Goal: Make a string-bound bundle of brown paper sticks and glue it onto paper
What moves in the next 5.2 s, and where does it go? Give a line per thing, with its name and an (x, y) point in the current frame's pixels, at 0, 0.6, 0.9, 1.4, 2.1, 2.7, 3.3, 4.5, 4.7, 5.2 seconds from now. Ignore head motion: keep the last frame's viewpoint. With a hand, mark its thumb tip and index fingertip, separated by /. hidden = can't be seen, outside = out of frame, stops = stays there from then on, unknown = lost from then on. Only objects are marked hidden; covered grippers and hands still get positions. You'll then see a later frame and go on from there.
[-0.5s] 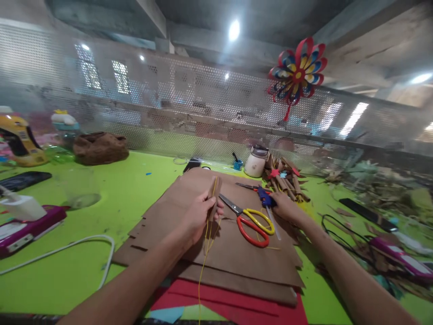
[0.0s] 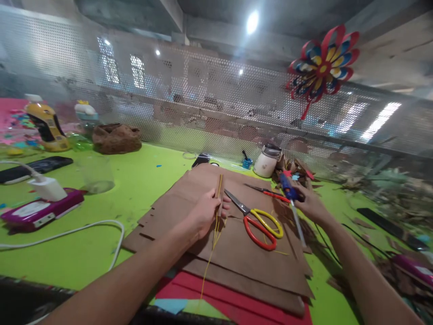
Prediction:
brown paper stick bundle with yellow string: (219, 196) (228, 197) (229, 198) (231, 198) (231, 200) (233, 200) (234, 202) (234, 198) (234, 198) (237, 200)
blue hot glue gun: (288, 189) (267, 205) (268, 205) (270, 201) (271, 203) (274, 198) (277, 195) (273, 202) (273, 201) (279, 193)
left hand: (223, 201)/(228, 199) (235, 209)/(237, 198) (236, 211)/(238, 199) (237, 211)/(241, 199) (237, 212)/(242, 203) (239, 210)/(240, 206) (242, 213)/(243, 207) (240, 212)/(241, 203) (240, 212)/(243, 201) (244, 214)/(247, 203)
right hand: (289, 199)/(286, 190) (268, 213)/(260, 223) (269, 213)/(263, 225) (270, 210)/(268, 224) (271, 210)/(275, 226) (273, 207)/(276, 223) (276, 203)/(280, 219) (273, 209)/(277, 227) (272, 208)/(276, 226) (280, 200)/(273, 208)

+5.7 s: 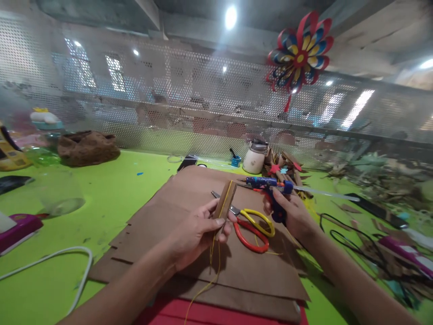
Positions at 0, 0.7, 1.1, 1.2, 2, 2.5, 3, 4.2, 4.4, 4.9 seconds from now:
brown paper stick bundle with yellow string: (224, 206) (225, 205) (225, 206) (225, 206) (219, 210) (228, 213) (233, 228) (232, 228) (233, 228) (228, 228)
blue hot glue gun: (272, 187) (274, 187) (278, 182) (273, 185) (256, 191) (255, 183) stops
left hand: (229, 221)/(235, 208) (231, 223)/(238, 211) (229, 223)/(238, 207) (229, 223)/(237, 207) (223, 226)/(227, 218) (229, 235)/(241, 218) (231, 248)/(247, 234) (239, 226)/(238, 236) (239, 227)/(239, 231) (235, 222)/(238, 227)
right hand: (274, 192)/(267, 199) (276, 193)/(267, 199) (277, 190)/(270, 198) (268, 192)/(266, 197) (264, 197)/(260, 189) (239, 203)/(235, 198) (241, 226)/(234, 222) (256, 222)/(246, 216) (257, 221)/(247, 215) (248, 230)/(236, 216)

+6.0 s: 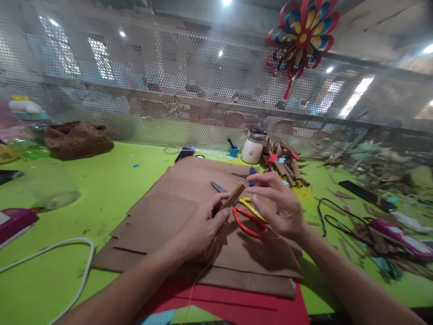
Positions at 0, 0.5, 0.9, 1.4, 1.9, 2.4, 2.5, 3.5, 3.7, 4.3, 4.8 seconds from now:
brown paper stick bundle with yellow string: (230, 200) (229, 197) (230, 197) (226, 206) (228, 205) (228, 208) (228, 208) (220, 203) (217, 199) (215, 193) (210, 191)
blue hot glue gun: (253, 172) (253, 172) (253, 172) (253, 172) (253, 172) (253, 172) (253, 172) (253, 172) (253, 172) (253, 172) (256, 181)
left hand: (235, 210)/(237, 199) (232, 204)/(234, 206) (232, 205)/(234, 206) (226, 199)/(235, 205) (234, 210)/(234, 218) (230, 207)/(237, 218) (229, 207)/(237, 218) (218, 199)/(231, 207) (216, 197)/(227, 202) (216, 195)/(223, 194) (213, 193)/(219, 192)
right hand: (255, 204)/(245, 193) (242, 218)/(230, 205) (242, 218)/(231, 202) (252, 198)/(244, 190) (252, 194)/(247, 189) (251, 197)/(244, 188) (249, 200)/(241, 190) (252, 196)/(249, 196) (247, 200)/(248, 207) (244, 200)/(248, 209) (265, 182)/(260, 181)

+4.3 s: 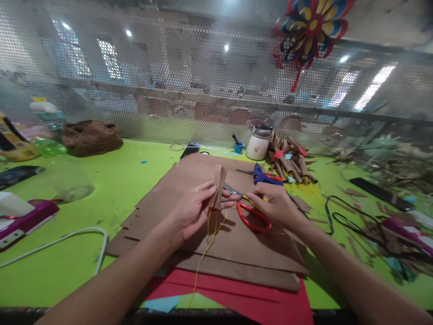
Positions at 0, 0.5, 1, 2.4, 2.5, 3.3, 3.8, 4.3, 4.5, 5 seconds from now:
brown paper stick bundle with yellow string: (218, 188) (214, 185) (210, 183) (216, 191) (216, 192) (218, 195) (219, 197) stops
blue hot glue gun: (260, 176) (260, 176) (259, 176) (257, 195) (258, 195) (259, 199) (259, 194) (260, 202) (260, 203) (261, 195)
left hand: (219, 190)/(226, 188) (216, 187)/(222, 186) (213, 184)/(216, 185) (220, 190)/(217, 190) (220, 191)/(218, 191) (222, 195)/(221, 196) (223, 196)/(223, 197) stops
right hand: (248, 195)/(251, 203) (270, 177)/(265, 177) (266, 182)/(262, 176) (265, 209)/(262, 216) (265, 209)/(262, 216) (267, 212)/(270, 223) (267, 207)/(278, 221) (269, 214)/(272, 227) (269, 215)/(273, 229) (270, 208)/(280, 223)

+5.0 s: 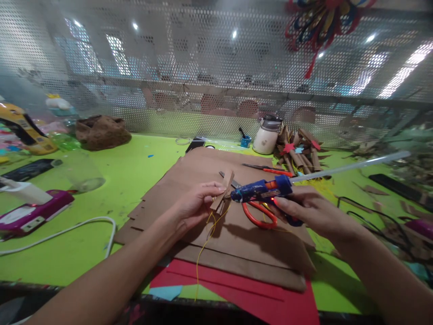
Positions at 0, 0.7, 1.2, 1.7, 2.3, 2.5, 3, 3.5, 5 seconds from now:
blue hot glue gun: (265, 190) (264, 189) (261, 198) (274, 185) (260, 193) (258, 201) (293, 165) (272, 175) (257, 175)
right hand: (274, 204)/(286, 220) (272, 202)/(283, 220) (270, 211)/(278, 230) (288, 197)/(282, 217) (270, 205)/(269, 223) (269, 211)/(267, 228) (298, 176)/(283, 179) (268, 182)/(268, 177) (224, 211)/(226, 183)

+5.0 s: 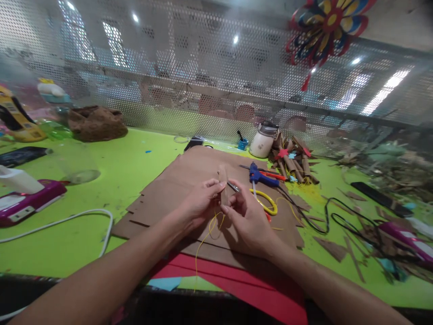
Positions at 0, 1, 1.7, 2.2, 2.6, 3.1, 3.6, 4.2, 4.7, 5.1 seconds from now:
brown paper stick bundle with yellow string: (223, 187) (225, 185) (221, 187) (231, 186) (235, 187) (235, 194) (238, 198) (244, 170) (236, 173) (237, 172)
left hand: (230, 186)/(225, 190) (230, 190)/(227, 186) (227, 186)/(223, 185) (231, 197)/(233, 191) (241, 198)/(241, 189) (241, 197)/(240, 197) (238, 199)/(241, 195) (204, 164)/(199, 157) (221, 175)/(223, 176) (190, 154)/(185, 145)
right hand: (224, 208)/(227, 181) (225, 206)/(231, 183) (235, 197)/(244, 216) (246, 181)/(246, 176) (245, 186)/(244, 173) (248, 189)/(244, 173) (250, 203)/(240, 201) (251, 183)/(250, 183) (240, 187)/(241, 193) (244, 186)/(244, 193)

